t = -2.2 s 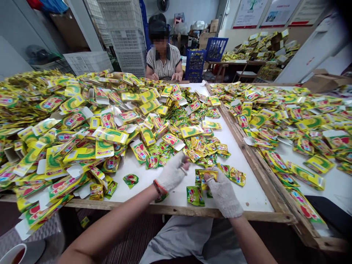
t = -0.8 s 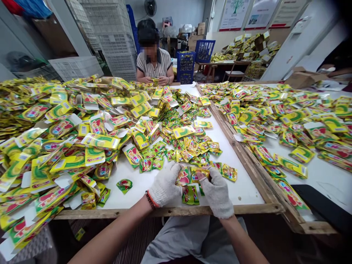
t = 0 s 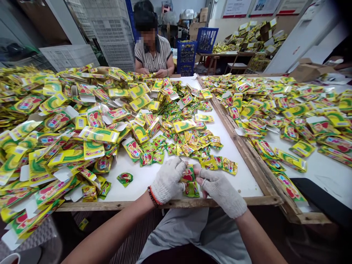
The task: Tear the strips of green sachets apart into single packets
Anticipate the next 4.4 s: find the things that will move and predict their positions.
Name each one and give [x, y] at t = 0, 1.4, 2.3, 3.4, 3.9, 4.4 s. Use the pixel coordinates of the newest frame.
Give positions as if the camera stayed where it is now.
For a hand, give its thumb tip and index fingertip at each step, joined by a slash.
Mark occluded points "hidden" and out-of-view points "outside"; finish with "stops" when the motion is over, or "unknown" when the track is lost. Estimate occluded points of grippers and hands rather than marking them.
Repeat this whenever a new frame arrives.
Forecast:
bunch of yellow-green sachets: hidden [214, 162] [187, 174] [193, 172] [197, 172] [194, 172]
yellow printed carton: hidden hidden hidden [176, 172] [183, 176] [185, 175]
left hand: [184, 182]/[189, 166] [160, 162]/[157, 154] [179, 163]/[173, 166] [175, 178]/[177, 163] [179, 180]/[185, 166] [180, 178]/[186, 163]
right hand: [196, 178]/[190, 178] [211, 163]/[213, 161] [187, 172]/[186, 168] [193, 168]/[192, 166] [197, 169]/[201, 174] [196, 172]/[191, 171]

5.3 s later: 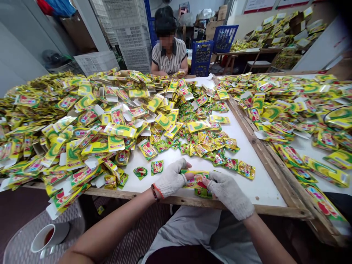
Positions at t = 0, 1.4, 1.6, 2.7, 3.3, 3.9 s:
yellow printed carton: [147, 150] [147, 150] [147, 150] [171, 167] [182, 175] [194, 177]
bunch of green sachets: hidden [212, 162] [207, 165] [212, 167] [202, 167] [205, 173]
left hand: [192, 174]/[188, 166] [209, 164]/[207, 162] [211, 169]/[208, 166] [166, 174]/[169, 158] [176, 186]/[178, 169] [185, 188]/[193, 167]
right hand: [204, 177]/[207, 184] [214, 163]/[215, 168] [209, 166]/[211, 164] [211, 163]/[212, 166] [203, 166]/[203, 163] [208, 174]/[205, 171]

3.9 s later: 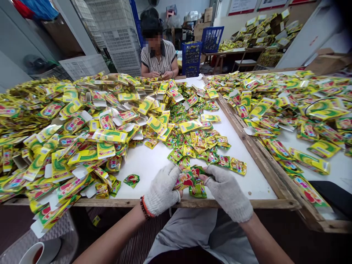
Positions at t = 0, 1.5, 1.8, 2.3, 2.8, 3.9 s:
bunch of yellow sachets: hidden [184, 155] [186, 149] [184, 156] [185, 153] [188, 149]
left hand: [179, 191]/[186, 169] [177, 156]/[175, 156] [176, 149]/[175, 149] [180, 151]/[178, 151] [181, 150]/[174, 149] unknown
right hand: [200, 174]/[198, 172] [195, 157]/[188, 150] [193, 146]/[192, 149] [189, 152]/[190, 155] [186, 151]/[188, 154] [187, 150]/[188, 146]

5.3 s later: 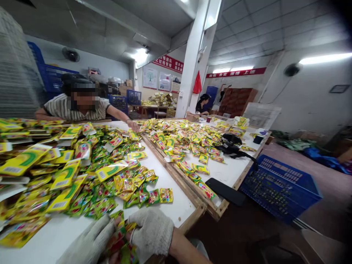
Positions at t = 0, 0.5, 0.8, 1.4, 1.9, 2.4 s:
bunch of yellow sachets: [130, 231] [133, 222] [137, 218] [130, 222] hidden hidden
yellow printed carton: [115, 241] [117, 235] [121, 239] [120, 235] [115, 223] [129, 222]
left hand: [108, 241]/[116, 221] [111, 250]/[120, 215] [116, 251]/[125, 218] [110, 248]/[122, 214] [116, 234]/[110, 203] [116, 230]/[119, 208]
right hand: [130, 233]/[123, 228] [134, 218]/[136, 209] [136, 214]/[138, 206] [131, 227]/[127, 228] [125, 227]/[130, 240] [140, 210]/[147, 217]

